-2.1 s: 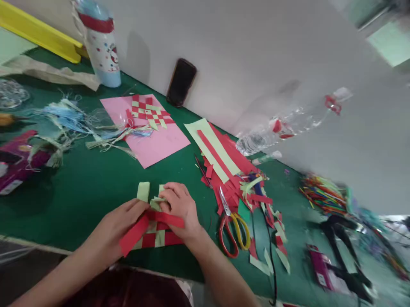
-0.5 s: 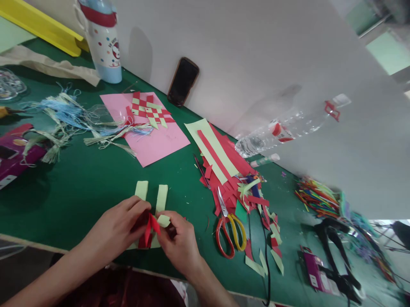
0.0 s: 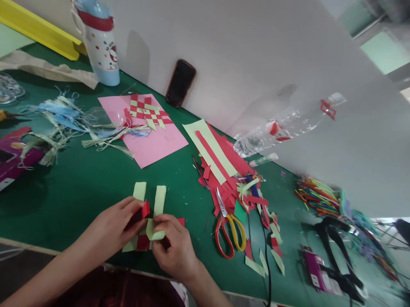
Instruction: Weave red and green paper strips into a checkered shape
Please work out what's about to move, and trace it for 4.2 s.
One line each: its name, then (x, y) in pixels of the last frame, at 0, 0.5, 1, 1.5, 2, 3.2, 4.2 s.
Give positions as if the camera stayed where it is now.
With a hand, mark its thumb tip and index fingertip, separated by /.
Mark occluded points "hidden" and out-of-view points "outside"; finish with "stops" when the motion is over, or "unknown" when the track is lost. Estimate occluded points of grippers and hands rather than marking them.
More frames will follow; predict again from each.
left hand: (145, 216)/(143, 216) (142, 216)/(146, 211) (136, 219)/(146, 218) (140, 220)/(146, 221) (141, 218)/(147, 219) (145, 217)/(145, 220) (147, 216)/(147, 217)
right hand: (158, 238)/(151, 239) (156, 243)/(148, 243) (159, 219)/(154, 219) (157, 219)/(153, 222) (157, 213)/(157, 197) (159, 241)/(144, 237) (154, 242)/(142, 238)

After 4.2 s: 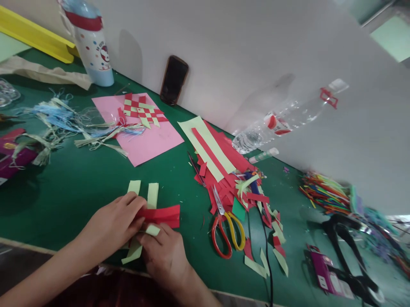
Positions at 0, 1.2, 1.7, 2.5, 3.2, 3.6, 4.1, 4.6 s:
left hand: (140, 214)/(141, 215) (138, 211)/(139, 219) (133, 211)/(128, 218) (128, 222)/(142, 215) (138, 215)/(144, 214) (136, 213)/(139, 219) (136, 217)/(143, 218) (137, 225)/(144, 215)
right hand: (146, 240)/(134, 236) (146, 240)/(130, 233) (144, 237)/(138, 236) (151, 218)/(143, 214) (156, 232)/(143, 227) (153, 225)/(147, 221) (150, 205)/(150, 208) (154, 195)/(150, 201)

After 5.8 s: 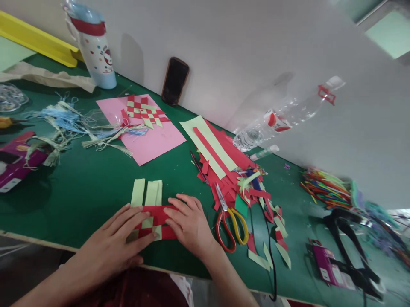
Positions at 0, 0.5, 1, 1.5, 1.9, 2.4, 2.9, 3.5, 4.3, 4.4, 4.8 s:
left hand: (145, 246)/(153, 234) (137, 245)/(150, 231) (150, 211)/(153, 202) (145, 212)/(149, 210) (142, 218)/(149, 215) (147, 219)/(156, 208) (148, 216)/(149, 209) (143, 234)/(147, 219) (148, 218)/(154, 207) (149, 216)/(153, 209) (147, 215)/(150, 210)
right hand: (167, 218)/(163, 212) (164, 213)/(165, 205) (163, 206)/(160, 196) (169, 194)/(162, 195) (163, 211)/(166, 211) (164, 206)/(166, 209) (159, 216)/(160, 211) (165, 210)/(159, 208) (158, 213)/(150, 200) (155, 210)/(148, 196) (165, 191)/(162, 195)

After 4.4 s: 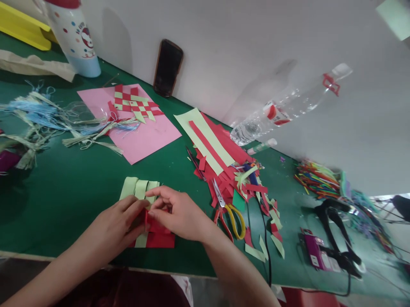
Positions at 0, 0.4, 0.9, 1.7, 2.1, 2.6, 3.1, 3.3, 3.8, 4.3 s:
right hand: (149, 213)/(141, 198) (160, 190)/(158, 195) (153, 198)/(151, 202) (156, 208)/(158, 216) (153, 215)/(150, 216) (154, 215)/(151, 216) (150, 198)/(152, 180) (154, 200)/(149, 202) (149, 233)/(147, 238) (150, 239)/(146, 243)

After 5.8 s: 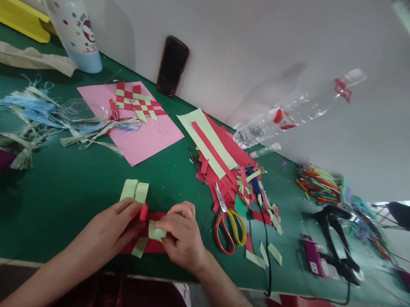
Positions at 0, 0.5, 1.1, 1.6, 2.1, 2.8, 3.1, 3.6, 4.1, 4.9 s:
left hand: (140, 218)/(144, 218) (140, 222)/(152, 217) (143, 219)/(147, 219) (143, 219)/(143, 227) (148, 222)/(150, 215) (142, 218)/(144, 222) (146, 217)/(143, 221) (148, 225)/(147, 213) (123, 233)/(131, 220) (127, 236)/(131, 217)
right hand: (165, 227)/(153, 226) (163, 223)/(152, 227) (157, 211)/(158, 217) (163, 205)/(166, 212) (169, 214)/(170, 219) (170, 229)/(168, 234) (170, 227)/(167, 232) (166, 208)/(167, 213) (149, 241)/(151, 230) (140, 229)/(138, 210)

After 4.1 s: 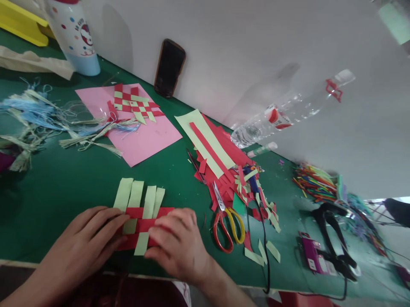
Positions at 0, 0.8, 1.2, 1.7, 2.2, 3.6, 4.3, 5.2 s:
red and green woven paper piece with long loose ends: (140, 222) (135, 219) (132, 219) (130, 221) (133, 214) (148, 225) (153, 206) (170, 172)
left hand: (122, 232)/(131, 220) (127, 236)/(131, 217) (108, 226)/(117, 217) (112, 253)/(119, 222) (107, 236)/(119, 216) (125, 241)/(141, 204) (144, 219)/(150, 194) (131, 189)/(122, 150)
right hand: (149, 240)/(151, 229) (140, 228)/(137, 210) (138, 225)/(139, 202) (128, 260)/(137, 217) (133, 248)/(145, 208) (153, 233)/(146, 234) (155, 230)/(157, 208) (181, 183)/(177, 174)

